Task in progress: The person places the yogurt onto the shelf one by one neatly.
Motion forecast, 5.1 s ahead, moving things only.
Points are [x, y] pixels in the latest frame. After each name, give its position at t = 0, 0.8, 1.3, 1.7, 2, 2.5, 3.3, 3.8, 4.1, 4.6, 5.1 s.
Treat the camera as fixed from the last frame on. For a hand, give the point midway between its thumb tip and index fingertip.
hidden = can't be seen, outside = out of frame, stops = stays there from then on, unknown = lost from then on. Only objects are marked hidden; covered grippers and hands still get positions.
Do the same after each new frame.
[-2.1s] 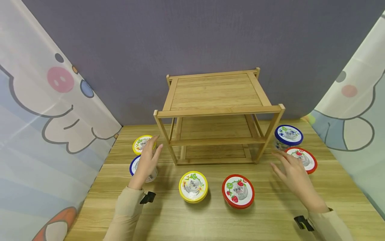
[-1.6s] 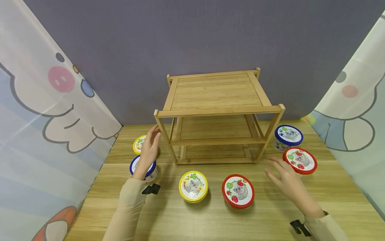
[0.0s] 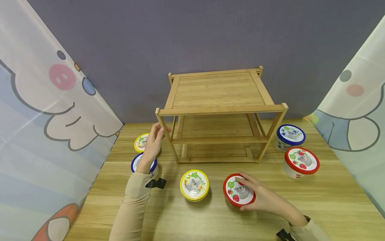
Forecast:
red-lidded strawberry yogurt tub: [239, 191] [237, 189] [236, 188] [236, 189] [236, 188] [236, 188] [234, 186] [234, 175] [234, 167] [230, 147] [220, 128]
right hand: [239, 198] [235, 196] [235, 195] [235, 195] [236, 195] [234, 196] [233, 192] [232, 180] [233, 171] [231, 150] [220, 127]

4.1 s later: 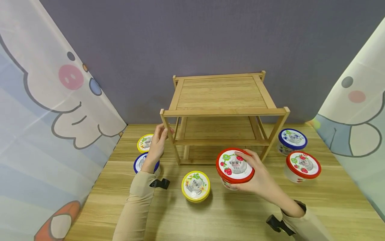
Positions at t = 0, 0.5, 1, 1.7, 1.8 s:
red-lidded strawberry yogurt tub: [235, 168] [232, 148] [223, 129] [203, 95] [200, 92]
right hand: [235, 172] [233, 150] [223, 128] [200, 88] [196, 84]

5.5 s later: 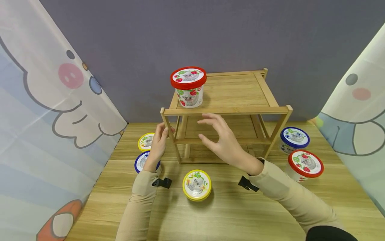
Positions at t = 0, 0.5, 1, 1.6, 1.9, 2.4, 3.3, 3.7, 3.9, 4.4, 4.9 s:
yellow-lidded yogurt tub: [197, 185] [197, 185] [197, 185] [196, 185] [196, 185] [197, 185] [201, 182] [200, 181] [200, 181] [201, 180] [203, 179]
right hand: [198, 131] [201, 157] [198, 178] [195, 189] [194, 193] [196, 195] [202, 191] [198, 186] [198, 188] [200, 189] [202, 187]

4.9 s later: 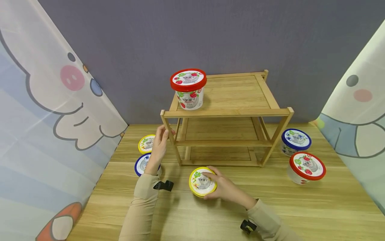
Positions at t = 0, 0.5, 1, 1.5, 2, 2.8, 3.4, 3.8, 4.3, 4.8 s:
yellow-lidded yogurt tub: [203, 182] [204, 182] [204, 182] [204, 182] [203, 182] [207, 172] [217, 158] [226, 144] [239, 126] [256, 100]
right hand: [203, 190] [204, 189] [204, 189] [204, 189] [203, 189] [208, 178] [221, 163] [231, 147] [247, 126] [263, 99]

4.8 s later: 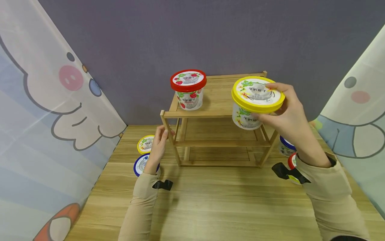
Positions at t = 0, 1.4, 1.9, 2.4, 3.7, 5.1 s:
yellow-lidded yogurt tub: [256, 100] [255, 85] stops
right hand: [263, 100] [262, 75] [261, 76] [261, 78] [279, 83] [313, 133]

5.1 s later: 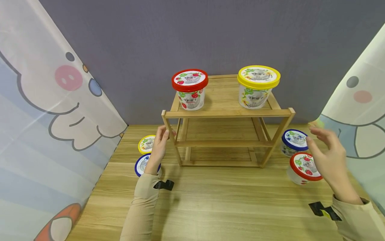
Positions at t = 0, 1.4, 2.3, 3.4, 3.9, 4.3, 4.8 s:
right hand: [316, 133] [311, 168] [308, 172] [305, 174] [305, 175] [310, 170] [313, 171]

